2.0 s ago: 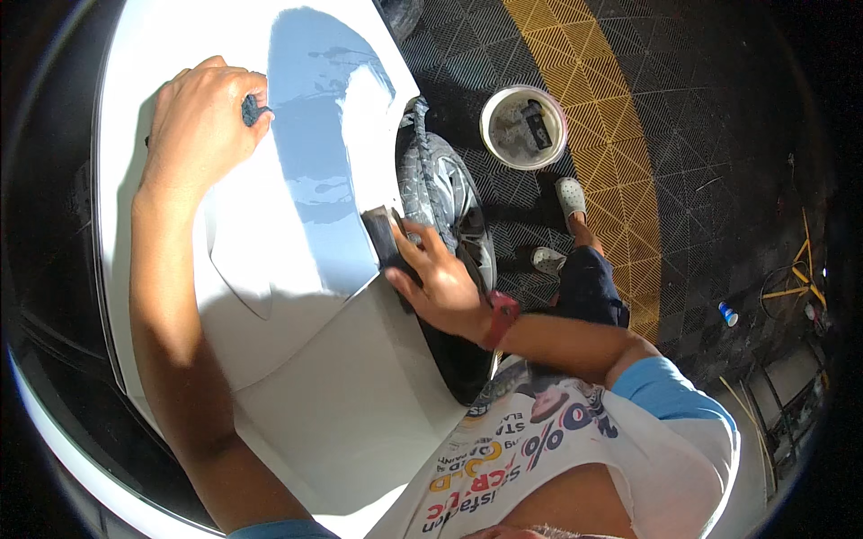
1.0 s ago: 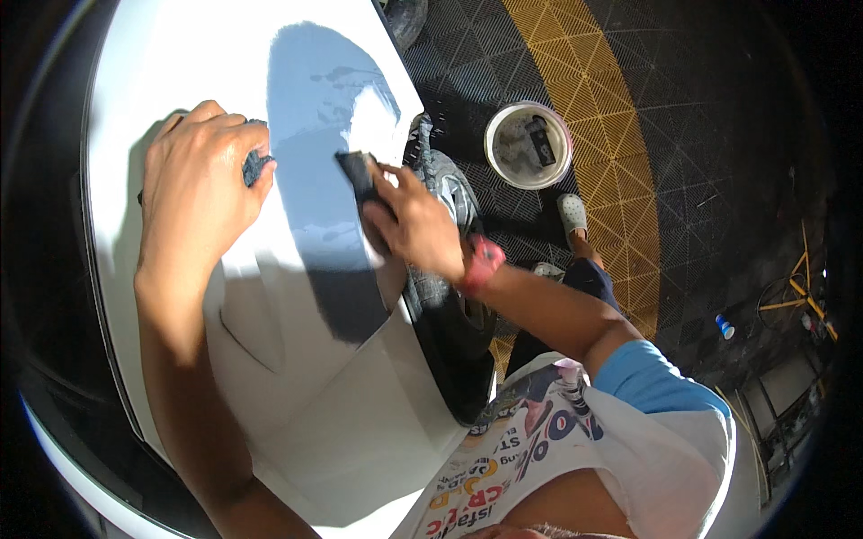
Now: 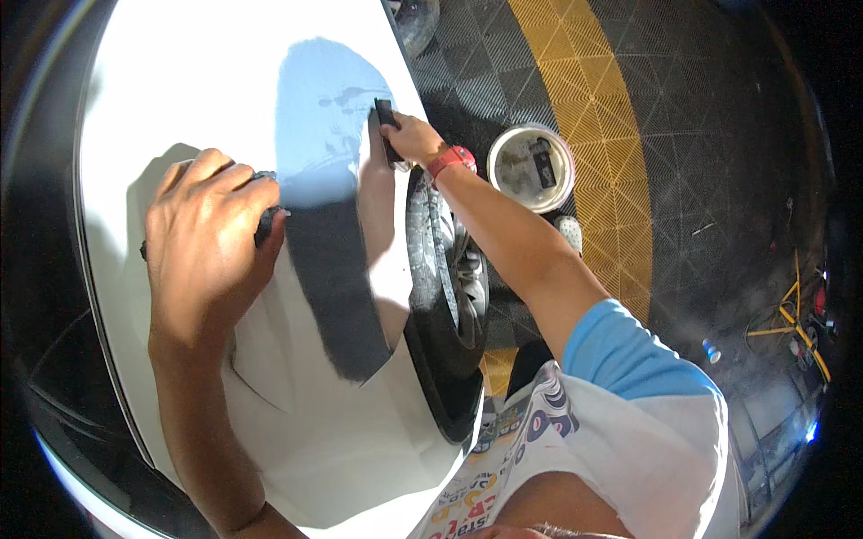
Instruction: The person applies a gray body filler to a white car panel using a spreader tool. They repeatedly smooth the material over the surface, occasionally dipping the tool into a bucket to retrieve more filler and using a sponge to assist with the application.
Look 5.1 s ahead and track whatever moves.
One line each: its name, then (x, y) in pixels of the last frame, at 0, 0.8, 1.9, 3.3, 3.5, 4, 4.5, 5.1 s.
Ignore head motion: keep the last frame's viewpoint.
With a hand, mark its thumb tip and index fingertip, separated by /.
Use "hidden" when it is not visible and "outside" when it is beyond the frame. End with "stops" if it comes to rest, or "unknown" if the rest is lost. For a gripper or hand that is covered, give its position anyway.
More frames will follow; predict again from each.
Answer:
sanding block wrapped in black sandpaper: (387, 128) (365, 246) (303, 182) (326, 203) (328, 205) (314, 236) (276, 328) (281, 306)
dark wet sponge: (266, 222) (264, 211) (260, 184) (283, 187) hidden hidden hidden hidden
left hand: (267, 214)/(256, 208) (266, 212)/(295, 143) (261, 183)/(294, 129) (260, 185)/(292, 152) (253, 177)/(282, 137) (261, 222)/(281, 185) (289, 356)/(301, 333) (282, 334)/(291, 311)
right hand: (380, 124)/(391, 113) (377, 266)/(378, 220) (364, 116)/(384, 114) (380, 190)/(398, 160) (392, 119)/(388, 117) (372, 107)/(361, 114) (362, 221)/(369, 194) (373, 169)/(366, 169)

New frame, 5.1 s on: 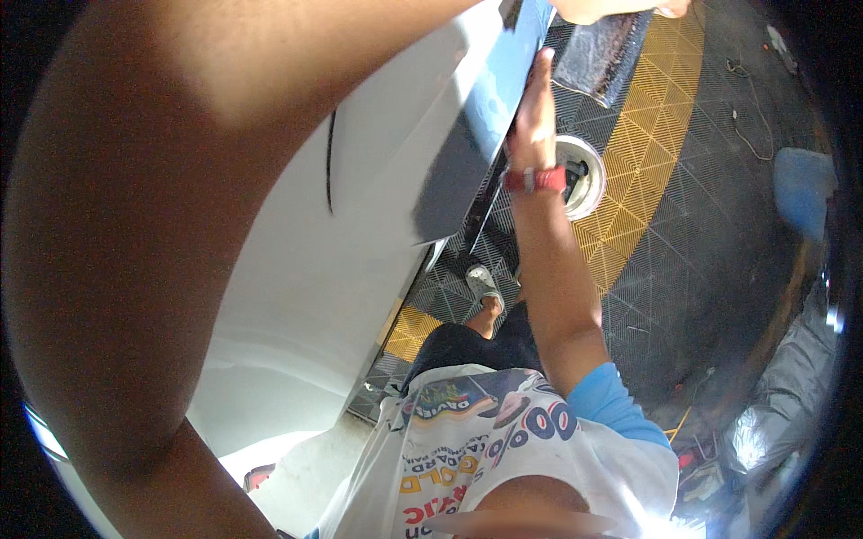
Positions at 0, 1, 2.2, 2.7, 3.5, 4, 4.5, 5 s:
sanding block wrapped in black sandpaper: (599, 55) (596, 53) hidden (590, 123) (470, 143) (518, 75) (540, 51) (532, 45)
dark wet sponge: hidden hidden hidden (584, 72) (358, 4) outside outside outside
left hand: (519, 72)/(566, 68) outside (614, 37)/(646, 48) (587, 53)/(637, 70) (447, 122)/(466, 112) (492, 83)/(504, 83) (503, 75)/(524, 76) (493, 63)/(516, 63)
right hand: (542, 63)/(515, 57) (552, 50)/(519, 40) (687, 76)/(656, 51) (634, 95)/(622, 71) (459, 162)/(488, 140) (515, 82)/(533, 73) (542, 46)/(545, 50) (524, 46)/(534, 47)

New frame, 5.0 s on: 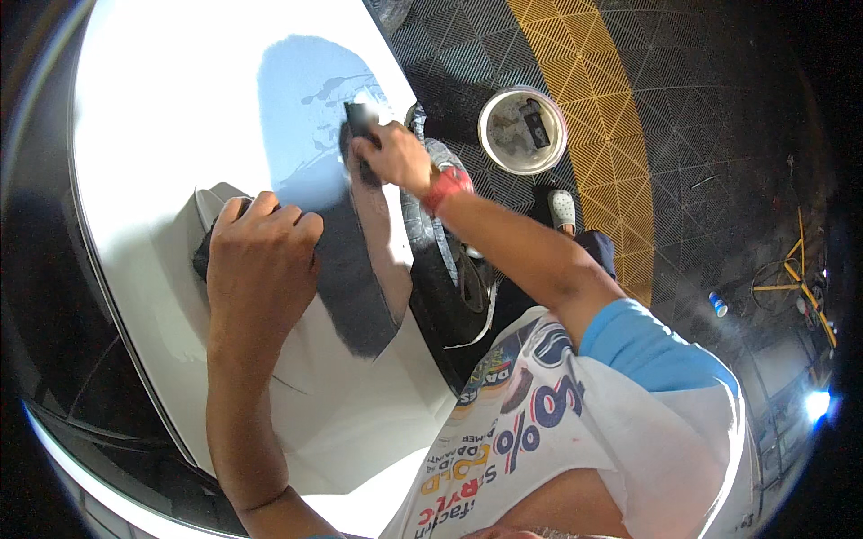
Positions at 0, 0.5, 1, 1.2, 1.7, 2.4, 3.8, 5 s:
sanding block wrapped in black sandpaper: (361, 132) (351, 168) (351, 183) (372, 109) (364, 107) (369, 199) (356, 145) (358, 190)
dark wet sponge: (202, 257) (201, 267) (196, 273) (193, 255) (196, 255) (195, 275) (191, 272) (205, 260)
right hand: (354, 144)/(368, 126) (351, 192)/(362, 156) (359, 206)/(362, 158) (368, 130)/(378, 111) (365, 128)/(372, 101) (369, 206)/(373, 162) (358, 151)/(369, 126) (366, 194)/(363, 153)

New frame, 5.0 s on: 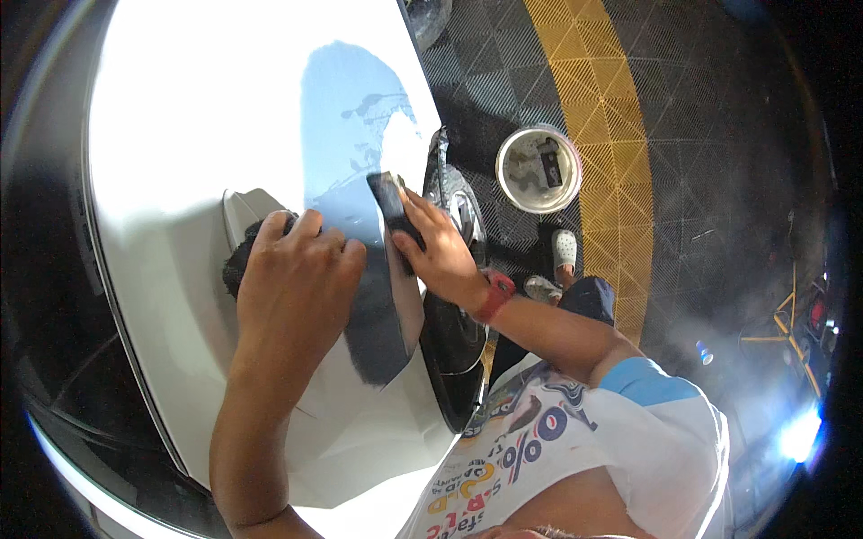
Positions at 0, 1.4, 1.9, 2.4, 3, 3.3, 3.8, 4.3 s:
sanding block wrapped in black sandpaper: (392, 210) (405, 212) (394, 176) (391, 173) (412, 126) (377, 174) (410, 153) (412, 188)
dark wet sponge: (235, 267) (229, 262) (230, 258) (226, 259) (234, 225) (222, 258) (231, 227) (349, 223)
left hand: (337, 268)/(335, 266) (334, 265)/(327, 265) (336, 262)/(331, 263) (333, 260)/(332, 262) (328, 237)/(336, 237) (319, 251)/(322, 263) (328, 245)/(334, 241) (336, 225)/(333, 216)
right hand: (400, 215)/(404, 174) (405, 224)/(414, 182) (401, 197)/(405, 157) (392, 191)/(404, 157) (399, 140)/(412, 129) (383, 181)/(398, 156) (401, 168)/(413, 143) (413, 201)/(427, 169)

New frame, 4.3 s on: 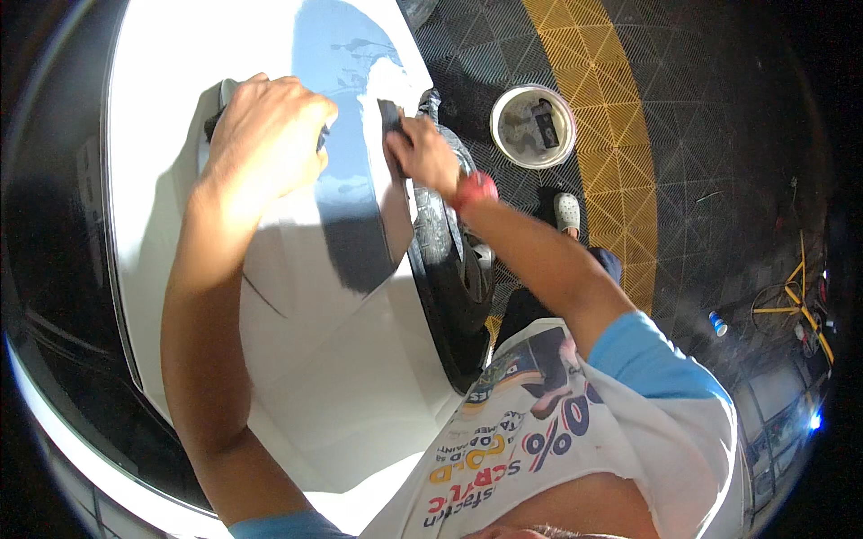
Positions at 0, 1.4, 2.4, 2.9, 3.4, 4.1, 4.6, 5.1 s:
sanding block wrapped in black sandpaper: (391, 131) (396, 143) (373, 135) (373, 179) (367, 191) (368, 155) (367, 104) (372, 78)
dark wet sponge: (322, 136) (313, 121) (310, 127) (309, 135) (306, 141) (311, 143) (312, 142) (320, 131)
left hand: (311, 139)/(308, 129) (297, 132)/(303, 114) (293, 142)/(294, 130) (298, 137)/(297, 126) (296, 141)/(294, 133) (299, 145)/(291, 140) (301, 142)/(296, 134) (305, 135)/(303, 130)
right hand: (392, 141)/(404, 114) (389, 160)/(400, 135) (367, 157)/(381, 125) (377, 202)/(386, 158) (376, 210)/(384, 164) (369, 168)/(379, 133) (368, 116)/(380, 100) (363, 88)/(375, 74)

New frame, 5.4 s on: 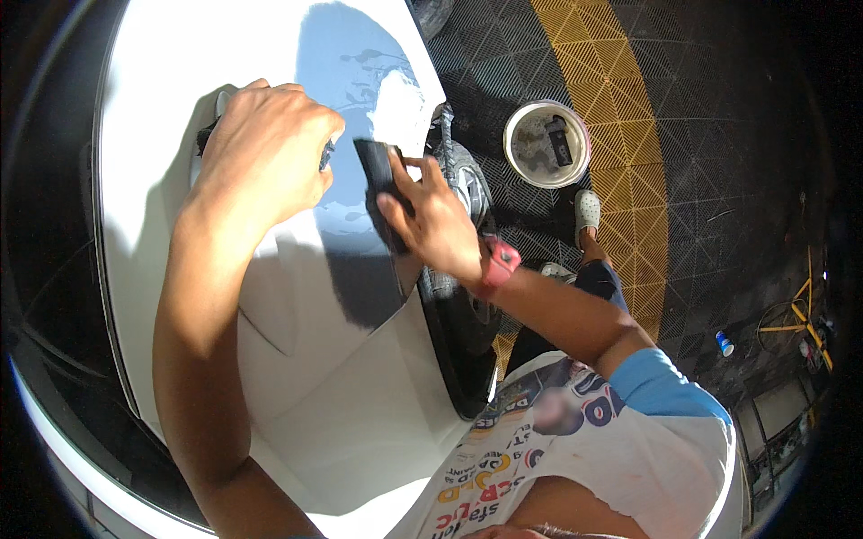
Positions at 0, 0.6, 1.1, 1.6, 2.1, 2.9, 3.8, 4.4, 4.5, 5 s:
sanding block wrapped in black sandpaper: (380, 182) (405, 141) (412, 168) (413, 143) (414, 130) (417, 171) (403, 165) (498, 107) (549, 86) (532, 173)
dark wet sponge: (326, 155) (332, 137) (330, 127) (327, 129) (326, 140) (236, 170) (241, 185) (362, 138) hidden hidden
left hand: (311, 152)/(309, 146) (317, 139)/(312, 131) (314, 137)/(311, 124) (308, 141)/(304, 130) (319, 138)/(318, 135) (343, 196)/(319, 206) (332, 195)/(329, 210) (418, 127)/(378, 125) (476, 115)/(448, 118) (530, 196)/(539, 182)
right hand: (382, 187)/(392, 143) (401, 158)/(413, 123) (411, 192)/(421, 148) (402, 162)/(413, 137) (408, 141)/(418, 126) (411, 184)/(425, 147) (398, 174)/(411, 130) (484, 141)/(513, 81) (518, 140)/(544, 73) (556, 203)/(556, 156)

